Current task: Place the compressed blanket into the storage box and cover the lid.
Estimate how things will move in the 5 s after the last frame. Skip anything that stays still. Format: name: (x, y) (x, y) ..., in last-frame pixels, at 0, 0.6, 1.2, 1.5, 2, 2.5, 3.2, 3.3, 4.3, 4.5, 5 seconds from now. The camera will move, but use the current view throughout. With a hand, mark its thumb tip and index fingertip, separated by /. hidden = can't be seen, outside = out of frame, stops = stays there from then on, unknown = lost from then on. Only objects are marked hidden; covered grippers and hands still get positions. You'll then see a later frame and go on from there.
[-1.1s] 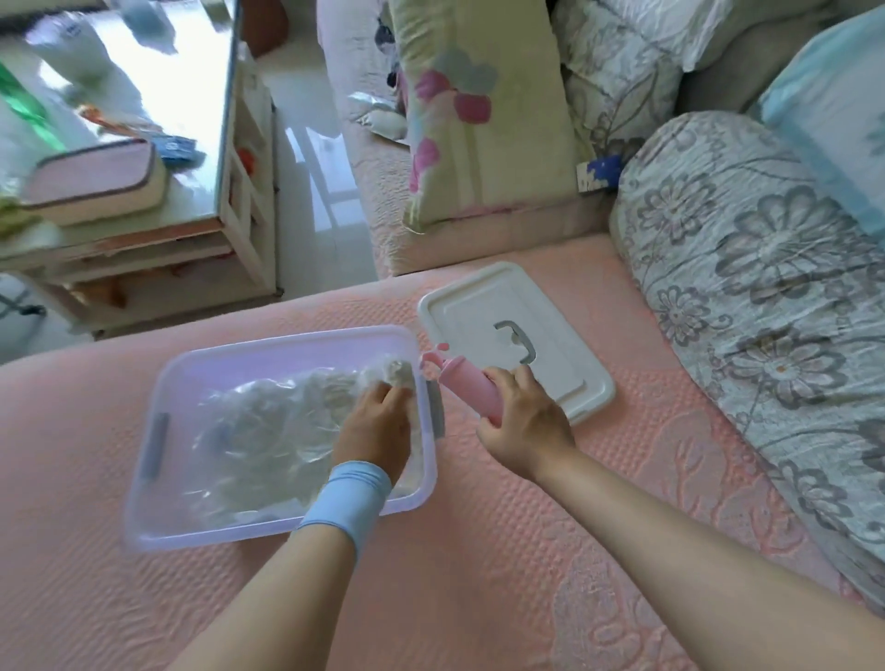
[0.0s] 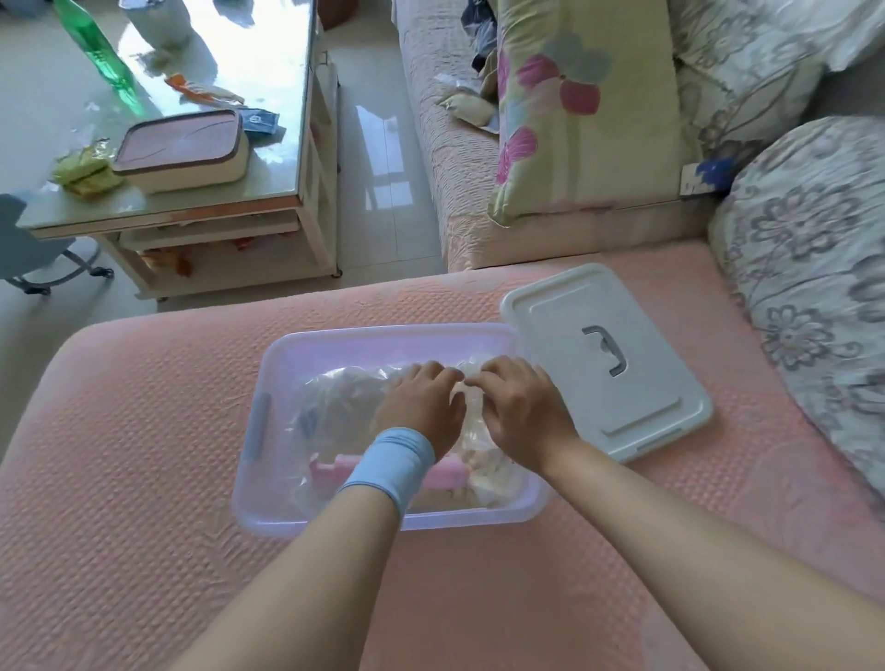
white lid with gray handle: (606, 360) (606, 360) (627, 332) (652, 315) (469, 303) (393, 374) (395, 414) (391, 418) (401, 422) (408, 421) (455, 420)
vacuum-bagged blanket: (404, 436) (440, 426) (440, 426) (440, 426) (440, 426) (440, 426) hidden hidden hidden hidden hidden
left hand: (459, 390)/(462, 375) (595, 448)/(595, 418) (618, 407)/(640, 377) (678, 363)/(686, 331) (563, 366)/(568, 301) (463, 452)/(448, 398) (472, 489)/(457, 435) (468, 465)/(449, 424) (434, 433)/(435, 404) (324, 418)/(338, 399) (308, 427)/(296, 392)
right hand: (496, 401)/(476, 385) (595, 464)/(603, 408) (666, 413)/(658, 409) (731, 374)/(709, 334) (629, 375)/(599, 350) (517, 469)/(501, 415) (536, 439)/(525, 384) (535, 451)/(525, 395) (470, 430)/(471, 373) (378, 461)/(373, 409) (371, 452)/(389, 422)

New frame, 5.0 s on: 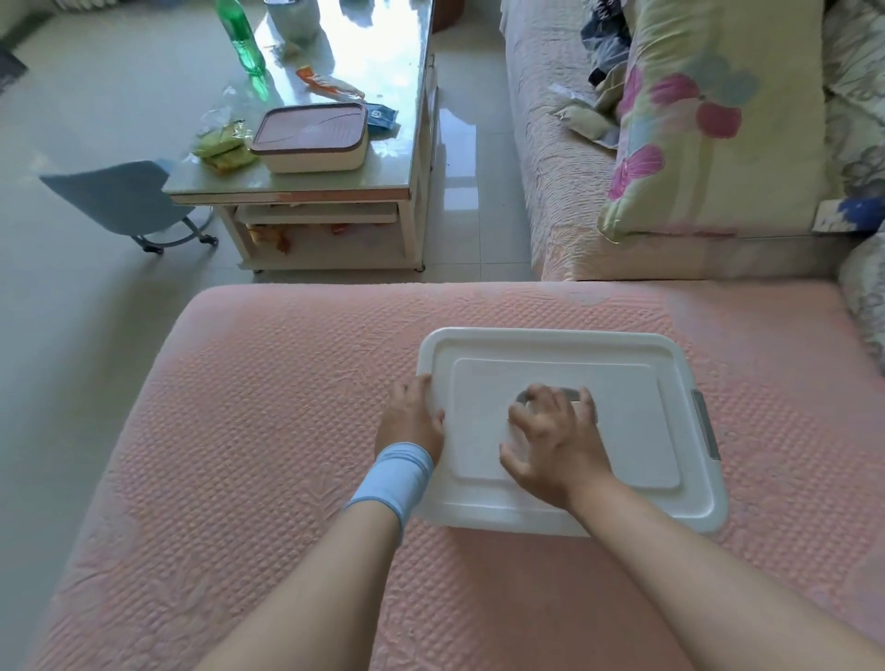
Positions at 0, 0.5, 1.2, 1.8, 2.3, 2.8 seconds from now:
white lid with gray handle: (567, 426) (571, 428) (607, 415) (772, 401) outside outside
translucent purple storage box: (567, 463) (572, 466) (611, 452) (755, 437) outside outside
left hand: (437, 410)/(426, 375) (438, 419)/(421, 401) (491, 397)/(466, 345) (728, 443)/(685, 384) outside outside
right hand: (501, 444)/(514, 418) (472, 453)/(471, 395) (549, 510)/(543, 420) (742, 483)/(816, 421) outside outside

